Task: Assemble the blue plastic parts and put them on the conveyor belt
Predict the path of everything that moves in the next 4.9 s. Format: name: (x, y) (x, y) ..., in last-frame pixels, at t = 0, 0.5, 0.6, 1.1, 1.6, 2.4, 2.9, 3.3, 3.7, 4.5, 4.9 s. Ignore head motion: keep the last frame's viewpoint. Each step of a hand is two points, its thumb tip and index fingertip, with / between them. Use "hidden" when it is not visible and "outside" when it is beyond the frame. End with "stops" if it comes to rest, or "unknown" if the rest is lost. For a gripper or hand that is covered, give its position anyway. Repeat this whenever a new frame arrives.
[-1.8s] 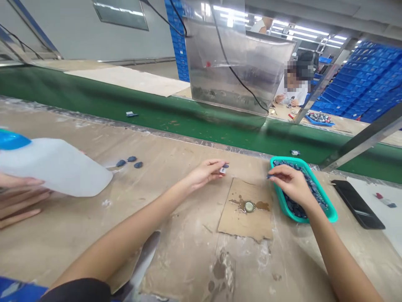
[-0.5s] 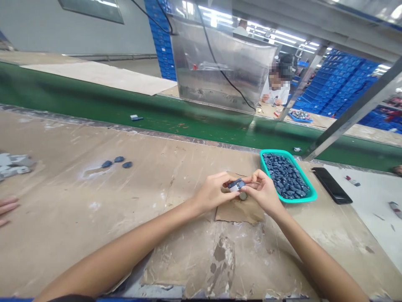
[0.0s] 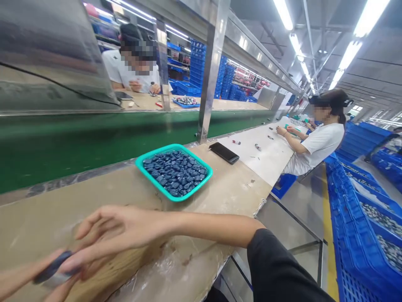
grey and blue plastic part: (53, 270) (85, 222) (12, 216) hidden hidden hidden hidden hidden hidden hidden hidden
small blue plastic cap: (70, 270) (101, 222) (43, 211) hidden hidden hidden hidden hidden hidden hidden hidden
small blue plastic cap: hidden hidden hidden hidden hidden hidden (108, 242) (114, 251) (98, 248) (39, 291) outside
right hand: outside/(73, 251) (123, 207)/(116, 183) (164, 163)/(159, 159) (175, 172)/(171, 171) unknown

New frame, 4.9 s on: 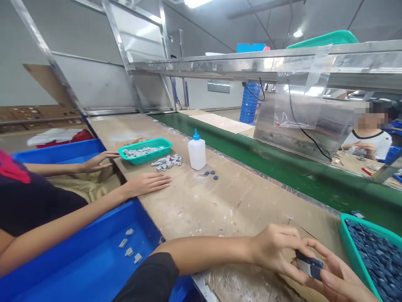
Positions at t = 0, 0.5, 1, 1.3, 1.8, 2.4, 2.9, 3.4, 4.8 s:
grey and blue plastic part: (306, 264) (313, 269) (348, 258) (367, 275) (309, 207) (300, 175) (315, 179) stops
small blue plastic cap: (317, 271) (324, 274) (335, 255) (343, 267) (305, 207) hidden hidden hidden hidden
left hand: (309, 283)/(310, 259) (323, 290)/(319, 262) (321, 253)/(333, 244) (335, 267)/(338, 256) (303, 211)/(308, 205) (284, 176)/(289, 175) (273, 188)/(276, 183) (271, 191)/(274, 185) (286, 213)/(285, 215)

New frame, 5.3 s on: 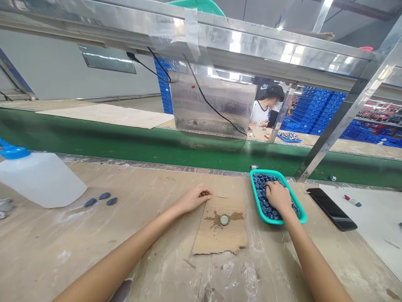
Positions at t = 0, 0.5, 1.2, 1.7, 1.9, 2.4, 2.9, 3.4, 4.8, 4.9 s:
left hand: (210, 196)/(211, 197) (206, 196)/(210, 195) (196, 192)/(202, 186) (198, 195)/(202, 189) (198, 196)/(202, 190) (196, 193)/(201, 188) (196, 193)/(201, 187) (197, 192)/(201, 186) (198, 196)/(201, 190) (199, 196)/(202, 190)
right hand: (268, 186)/(266, 186) (273, 194)/(269, 190) (267, 185)/(268, 189) unknown

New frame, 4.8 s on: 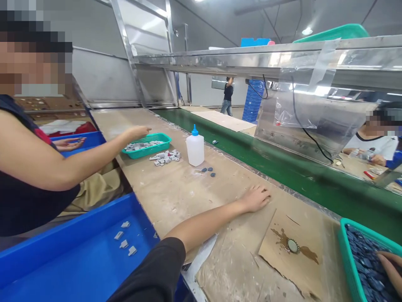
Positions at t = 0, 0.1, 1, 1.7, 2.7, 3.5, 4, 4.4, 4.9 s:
grey and blue plastic part: (215, 142) (215, 142) (215, 142) (215, 142) (215, 142) (265, 157) (289, 198) (294, 209) (307, 221)
small blue plastic cap: hidden hidden hidden outside (400, 263) (375, 246) (297, 240) (300, 241) (307, 230)
left hand: (269, 201)/(271, 197) (269, 201)/(272, 198) (269, 199)/(272, 197) (269, 198)/(272, 197) (269, 200)/(272, 198) (261, 161)/(263, 160) (292, 207)/(294, 202) (294, 225)/(295, 212) (299, 238)/(301, 228)

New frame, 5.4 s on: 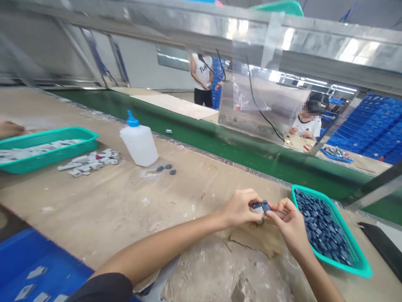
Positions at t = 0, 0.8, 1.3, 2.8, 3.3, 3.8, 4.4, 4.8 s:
grey and blue plastic part: (258, 207) (270, 208) (274, 211) (240, 160) stops
grey and blue plastic part: (168, 132) (168, 132) (168, 132) (168, 132) (201, 132) (195, 193) (252, 206) (255, 201)
small blue plastic cap: (266, 207) (274, 211) (282, 213) hidden hidden hidden hidden hidden
left hand: (262, 215)/(264, 205) (267, 211)/(279, 205) (277, 219)/(284, 207) (222, 149)/(222, 142) (214, 141)/(213, 142) (251, 173)/(245, 176) (256, 192)/(257, 186) (260, 198)/(257, 188)
right hand: (266, 211)/(280, 212) (277, 209)/(271, 204) (289, 208)/(277, 203) (320, 217)/(314, 212) unknown

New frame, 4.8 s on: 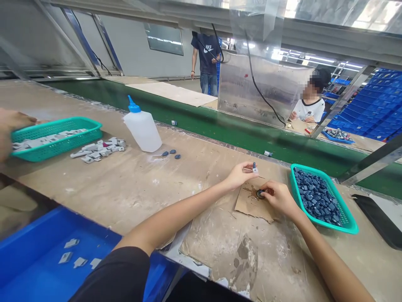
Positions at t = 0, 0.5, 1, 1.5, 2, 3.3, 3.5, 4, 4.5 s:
grey and blue plastic part: (254, 168) (255, 167) (263, 176) (263, 180) (267, 177) (256, 142) stops
grey and blue plastic part: (174, 123) (174, 123) (174, 123) (174, 123) (174, 123) (221, 137) (224, 137) (243, 154) (251, 167)
small blue plastic cap: (259, 193) (261, 191) (272, 179) (266, 182) (269, 179) hidden hidden hidden hidden
small blue plastic cap: hidden hidden hidden hidden hidden hidden (310, 175) (286, 176) (261, 193)
left hand: (260, 175)/(257, 167) (260, 179)/(256, 168) (260, 184)/(260, 178) (261, 188)/(262, 182) (264, 185)/(266, 179) (221, 133)/(220, 135) (226, 132)/(228, 136) (244, 162)/(246, 158) (254, 170)/(254, 168)
right hand: (263, 192)/(260, 193) (264, 191)/(261, 191) (272, 180)/(277, 176) (267, 183)/(277, 181) (270, 180)/(277, 179) (308, 174)/(305, 173) (310, 171)/(308, 169) (289, 175)/(286, 173) (266, 193)/(261, 192)

